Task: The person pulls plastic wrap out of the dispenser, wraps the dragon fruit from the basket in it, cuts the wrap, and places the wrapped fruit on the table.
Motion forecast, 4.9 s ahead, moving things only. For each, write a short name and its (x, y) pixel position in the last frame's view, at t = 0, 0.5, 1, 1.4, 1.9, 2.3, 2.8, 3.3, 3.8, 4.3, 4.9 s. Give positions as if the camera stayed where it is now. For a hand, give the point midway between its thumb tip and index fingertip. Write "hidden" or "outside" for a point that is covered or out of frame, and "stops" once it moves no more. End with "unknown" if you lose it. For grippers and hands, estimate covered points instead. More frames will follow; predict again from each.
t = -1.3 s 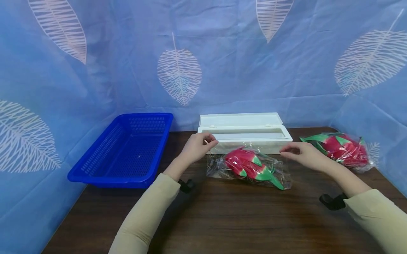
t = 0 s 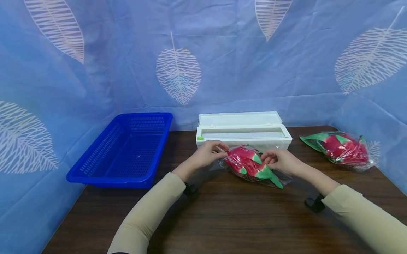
left hand: (233, 153) (235, 152) (243, 159) (245, 158) (245, 157) (245, 157) (244, 154) (241, 147) (231, 151) (226, 154) (239, 150)
right hand: (269, 165) (287, 163) (294, 177) (287, 169) (278, 167) (277, 168) (279, 171) (274, 165) stops

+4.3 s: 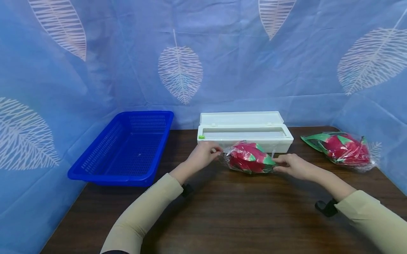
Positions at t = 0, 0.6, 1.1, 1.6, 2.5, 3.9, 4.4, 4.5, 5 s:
left hand: (227, 153) (241, 150) (237, 153) (239, 159) (238, 161) (212, 135) (212, 137) stops
right hand: (276, 165) (276, 164) (276, 165) (279, 169) (282, 173) (260, 129) (246, 128) (243, 127) (228, 124)

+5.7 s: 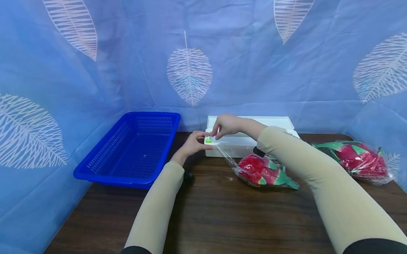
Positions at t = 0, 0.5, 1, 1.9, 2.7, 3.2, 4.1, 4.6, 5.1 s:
small green slide cutter: (209, 140) (209, 140) (208, 140) (215, 141) (223, 141) (224, 141) (246, 142) (249, 142) (254, 142)
right hand: (219, 138) (216, 140) (213, 140) (220, 141) (229, 142) (228, 142) (250, 143) (254, 143) (259, 144)

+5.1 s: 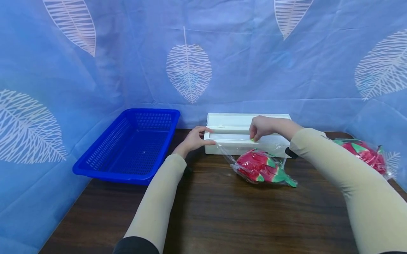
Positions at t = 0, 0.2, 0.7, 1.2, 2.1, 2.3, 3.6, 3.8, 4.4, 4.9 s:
small green slide cutter: (253, 140) (259, 140) (271, 140) (276, 141) (293, 141) (294, 141) (301, 141) stops
left hand: (219, 137) (219, 137) (219, 137) (220, 138) (219, 137) (219, 137) (226, 142) (225, 142) (226, 146) (248, 165)
right hand: (258, 141) (264, 141) (275, 141) (279, 142) (299, 142) unknown

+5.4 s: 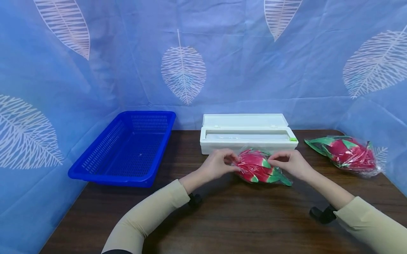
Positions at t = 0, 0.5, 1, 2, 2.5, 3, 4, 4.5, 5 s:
sheet of clear plastic wrap: (257, 166) (258, 166) (256, 166) (256, 165) (255, 166) (254, 168) (253, 173) stops
left hand: (245, 167) (243, 168) (243, 154) (247, 156) (248, 159) (247, 158) (244, 159) (238, 161) (234, 164)
right hand: (273, 162) (274, 168) (273, 150) (256, 143) (255, 146) (266, 144) (257, 156) (268, 156) (290, 183)

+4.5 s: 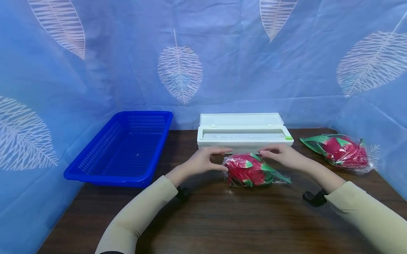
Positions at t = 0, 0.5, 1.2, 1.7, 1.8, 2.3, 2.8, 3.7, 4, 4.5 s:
pink and green dragon fruit: (249, 171) (249, 171) (250, 171) (249, 170) (249, 170) (245, 169) (243, 166) (242, 167) stops
sheet of clear plastic wrap: (250, 171) (250, 171) (250, 171) (249, 170) (249, 170) (245, 169) (243, 166) (242, 167) stops
right hand: (264, 155) (286, 181) (278, 169) (267, 167) (266, 166) (261, 162) (259, 158) (268, 159) (268, 157) (271, 159)

